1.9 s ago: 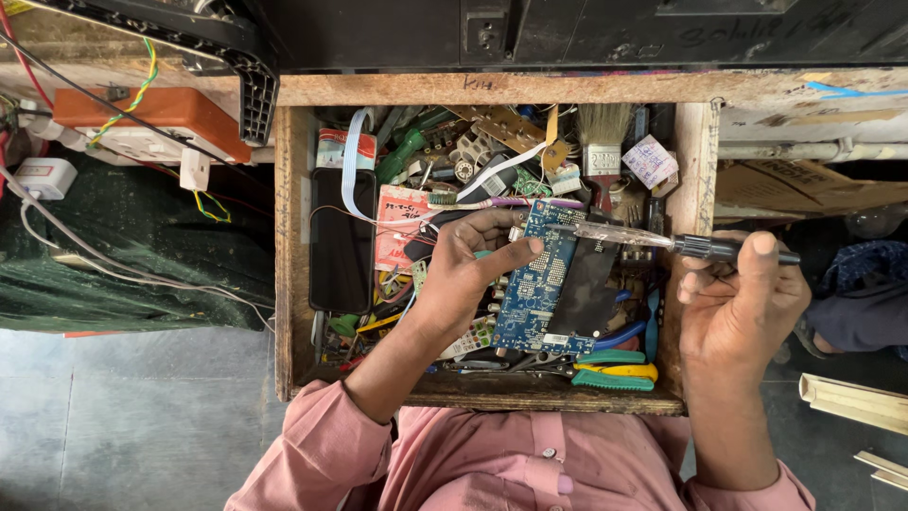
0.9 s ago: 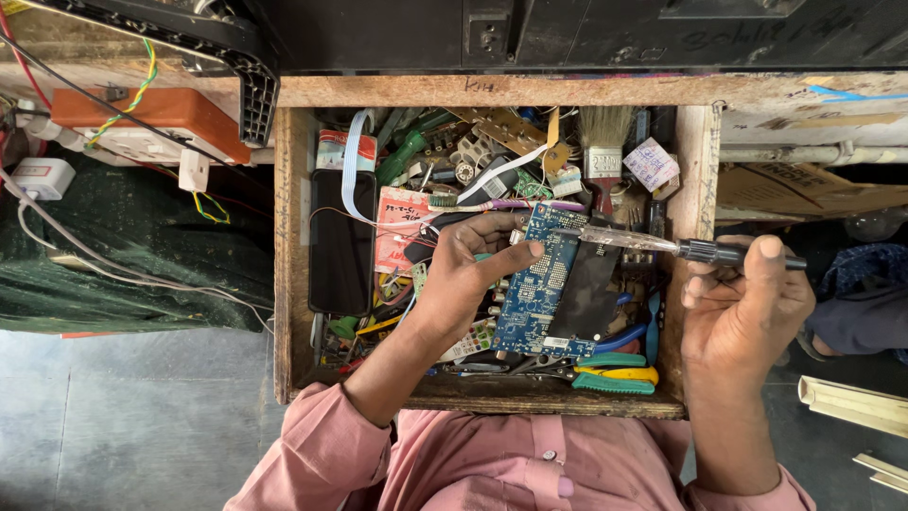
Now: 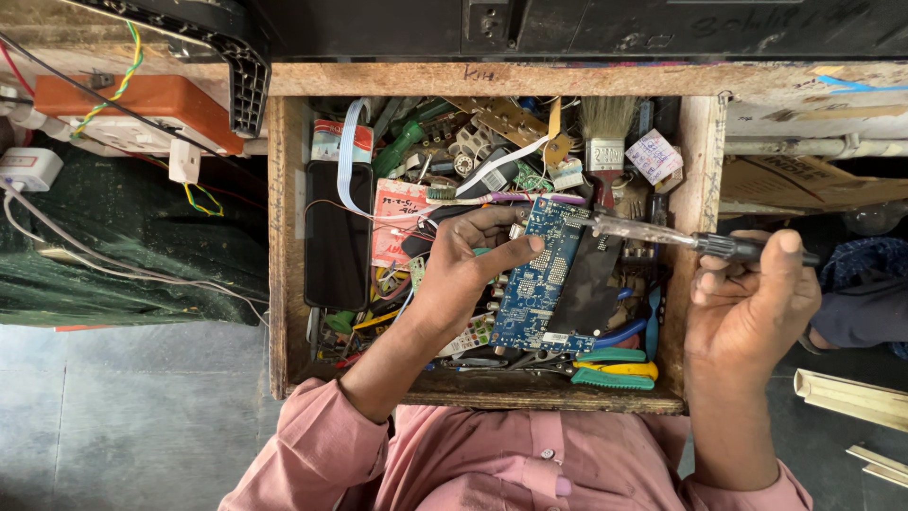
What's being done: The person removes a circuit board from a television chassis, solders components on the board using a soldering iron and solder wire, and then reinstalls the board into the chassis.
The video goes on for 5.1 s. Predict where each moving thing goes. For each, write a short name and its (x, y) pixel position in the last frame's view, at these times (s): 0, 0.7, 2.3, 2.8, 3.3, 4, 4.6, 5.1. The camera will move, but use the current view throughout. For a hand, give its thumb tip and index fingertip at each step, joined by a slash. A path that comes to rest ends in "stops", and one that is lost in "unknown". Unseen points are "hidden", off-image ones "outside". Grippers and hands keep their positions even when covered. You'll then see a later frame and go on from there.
blue circuit board: (553, 280) (551, 278) (636, 398) (639, 388) (618, 365) (586, 363) stops
black-handled soldering iron: (698, 243) (683, 242) hidden hidden hidden outside hidden hidden
green solder wire spool: hidden hidden hidden hidden hidden hidden (486, 265) (476, 285)
left hand: (535, 247)/(538, 225) (534, 246)/(535, 223) (689, 503)/(724, 456) (702, 485)/(723, 422) (667, 449)/(685, 409) (585, 308)/(593, 246) (526, 280)/(541, 223) (559, 441)/(578, 358)

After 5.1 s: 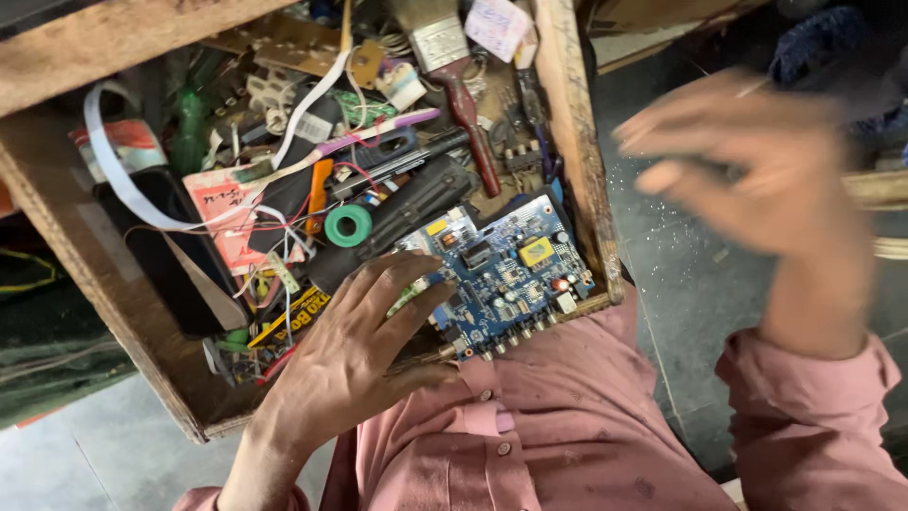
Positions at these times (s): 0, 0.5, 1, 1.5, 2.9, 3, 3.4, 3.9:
blue circuit board: (504, 277) (495, 280) (491, 282) (491, 289) (524, 216) (520, 213) (435, 271) outside
left hand: (451, 372)/(443, 284) (464, 376)/(460, 312) (470, 387)/(465, 321) (489, 428)/(477, 363) (475, 422)/(482, 382) (470, 437)/(470, 388) (240, 327)/(283, 279) unknown
right hand: (663, 173)/(662, 149) (585, 293)/(564, 259) (608, 279)/(586, 253) (648, 369)/(633, 338) (735, 311)/(718, 271) (721, 286)/(701, 243) (543, 336)/(540, 292) (532, 228)/(527, 221)

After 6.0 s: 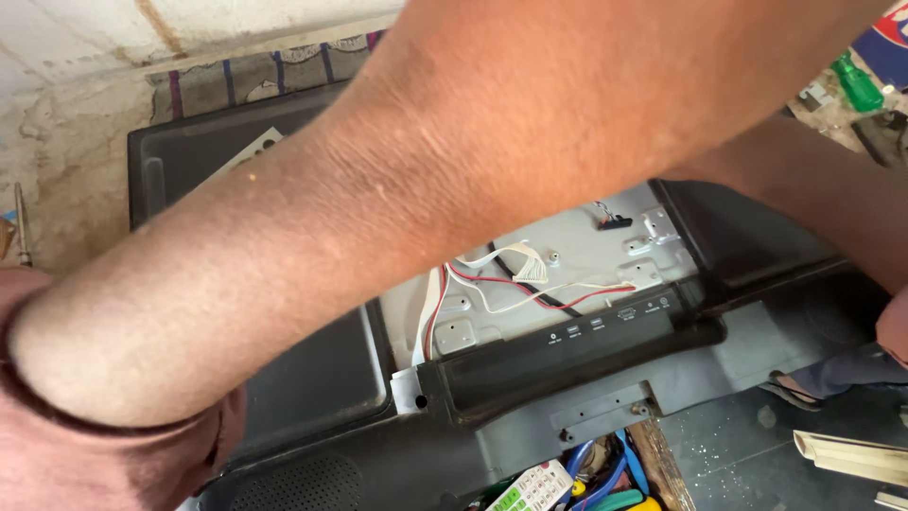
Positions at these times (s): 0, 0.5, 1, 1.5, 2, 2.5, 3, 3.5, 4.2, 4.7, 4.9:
blue circuit board: hidden hidden hidden (696, 138) (755, 148) (673, 189) (656, 224) stops
black display cable with connector: (518, 277) (518, 277) (518, 277) (559, 246) (601, 215) (582, 166) (654, 201) (669, 218) (661, 222) (658, 223) (666, 223)
right hand: (594, 133)/(572, 103) (549, 137)/(535, 114) (517, 153)/(512, 135) (758, 63)/(730, 61) (816, 43)/(790, 39) (716, 102)/(697, 106) (717, 136)/(722, 108) (717, 240)/(709, 206) (717, 246)/(708, 218) (718, 248)/(708, 230) (717, 252)/(706, 234)

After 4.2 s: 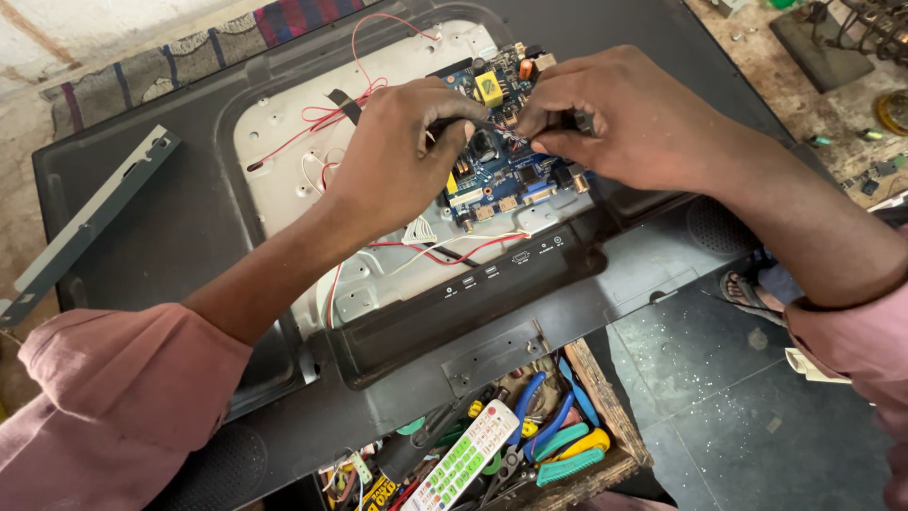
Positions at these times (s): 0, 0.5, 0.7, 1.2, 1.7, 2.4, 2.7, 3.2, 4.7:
blue circuit board: (508, 145) (508, 145) (508, 145) (508, 145) (508, 145) (508, 145) (508, 145) (508, 139) (485, 141)
black display cable with connector: (447, 132) (443, 134) (449, 133) (516, 146) (516, 154) (522, 158) (492, 154) (437, 146) (437, 146)
white multi-wire cable with connector: (420, 231) (420, 231) (420, 231) hidden hidden hidden hidden (399, 215) (430, 197)
left hand: (462, 130)/(480, 117) (462, 133)/(483, 117) (473, 136)/(482, 125) (508, 227)/(515, 141) (503, 235)/(507, 165) (500, 232)/(507, 164) (482, 217)/(487, 162) (412, 232)/(418, 206) (426, 190)/(420, 191)
right hand: (536, 151)/(522, 125) (538, 153)/(524, 137) (539, 157)/(526, 141) (581, 166)/(550, 143) (603, 198)/(561, 147) (605, 203)/(557, 151) (591, 170)/(574, 114) (567, 132)/(569, 76) (540, 112)/(535, 71)

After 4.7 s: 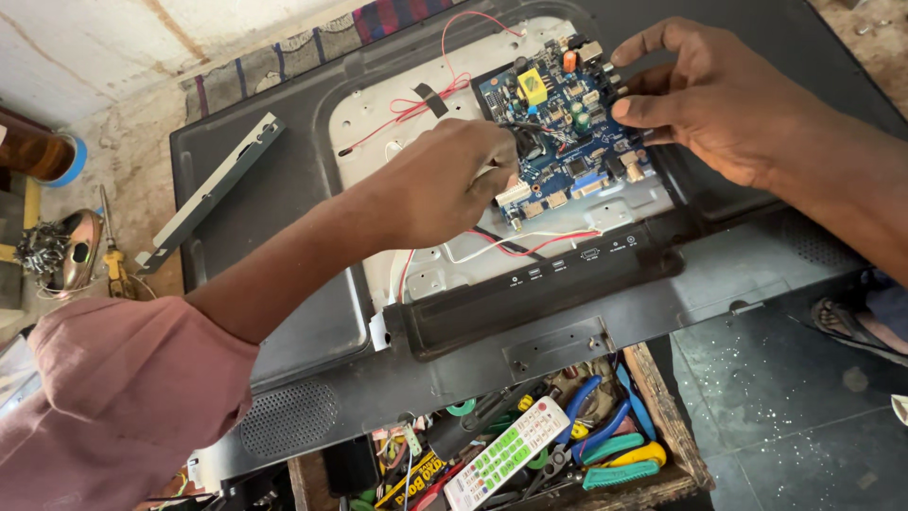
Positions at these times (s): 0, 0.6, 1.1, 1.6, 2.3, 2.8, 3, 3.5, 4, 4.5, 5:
white multi-wire cable with connector: (499, 187) (498, 184) (500, 181) (495, 179) (478, 185) (491, 178) (482, 186) (489, 179) stops
thin red wire: (461, 14) (461, 14) (461, 14) (461, 14) (461, 14) (461, 14) (461, 14) (491, 2) (493, 5) (487, 7) (513, 17)
left hand: (499, 179)/(492, 180) (506, 186)/(502, 185) (512, 193)/(511, 180) (509, 190)/(511, 180) (507, 194)/(509, 189) (506, 192)/(506, 184) (507, 199)/(507, 188) (491, 94)/(492, 91) (492, 79)/(498, 55) (455, 73)/(464, 64) (491, 66)/(486, 50)
right hand: (621, 107)/(620, 65) (618, 112)/(617, 69) (615, 114)/(617, 74) (614, 117)/(593, 76) (617, 117)/(590, 71) (612, 124)/(591, 81) (612, 123)/(588, 86) (632, 98)/(627, 71) (524, 28)/(511, 27) (549, 45)/(543, 32) (568, 38)/(557, 33)

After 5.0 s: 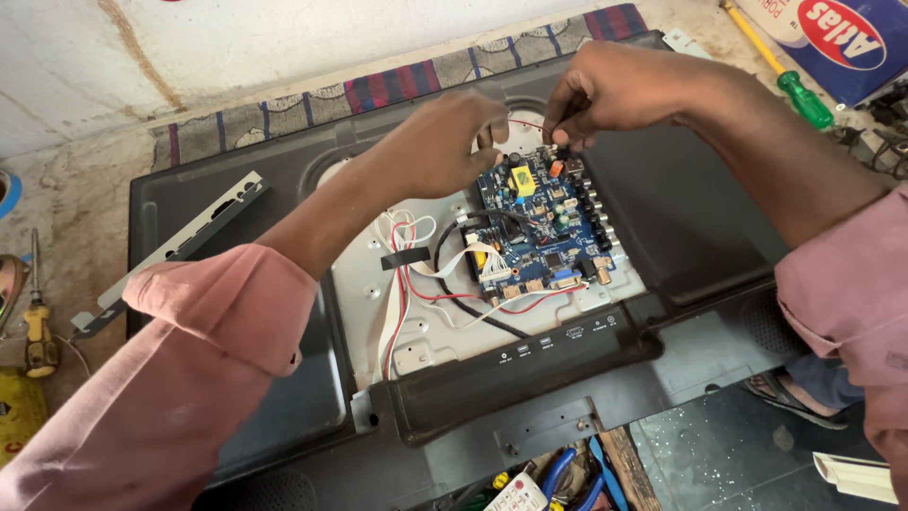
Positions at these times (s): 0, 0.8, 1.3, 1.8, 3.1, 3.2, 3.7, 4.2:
thin red wire: (525, 124) (515, 120) (516, 124) (513, 123) (508, 139) stops
red and white wire pair: (511, 305) (511, 305) (511, 305) (511, 305) (504, 314) (506, 314) (522, 223) (537, 223)
left hand: (494, 158)/(490, 143) (480, 162)/(480, 156) (485, 164)/(481, 155) (481, 166)/(477, 159) (479, 200)/(472, 193) (477, 222)/(471, 216) (496, 312)/(499, 270) (506, 251)/(515, 226)
right hand: (561, 139)/(550, 133) (549, 143)/(546, 136) (558, 147)/(548, 134) (550, 146)/(546, 137) (592, 331)/(576, 295) (584, 326)/(582, 302) (615, 239)/(583, 214) (600, 212)/(584, 202)

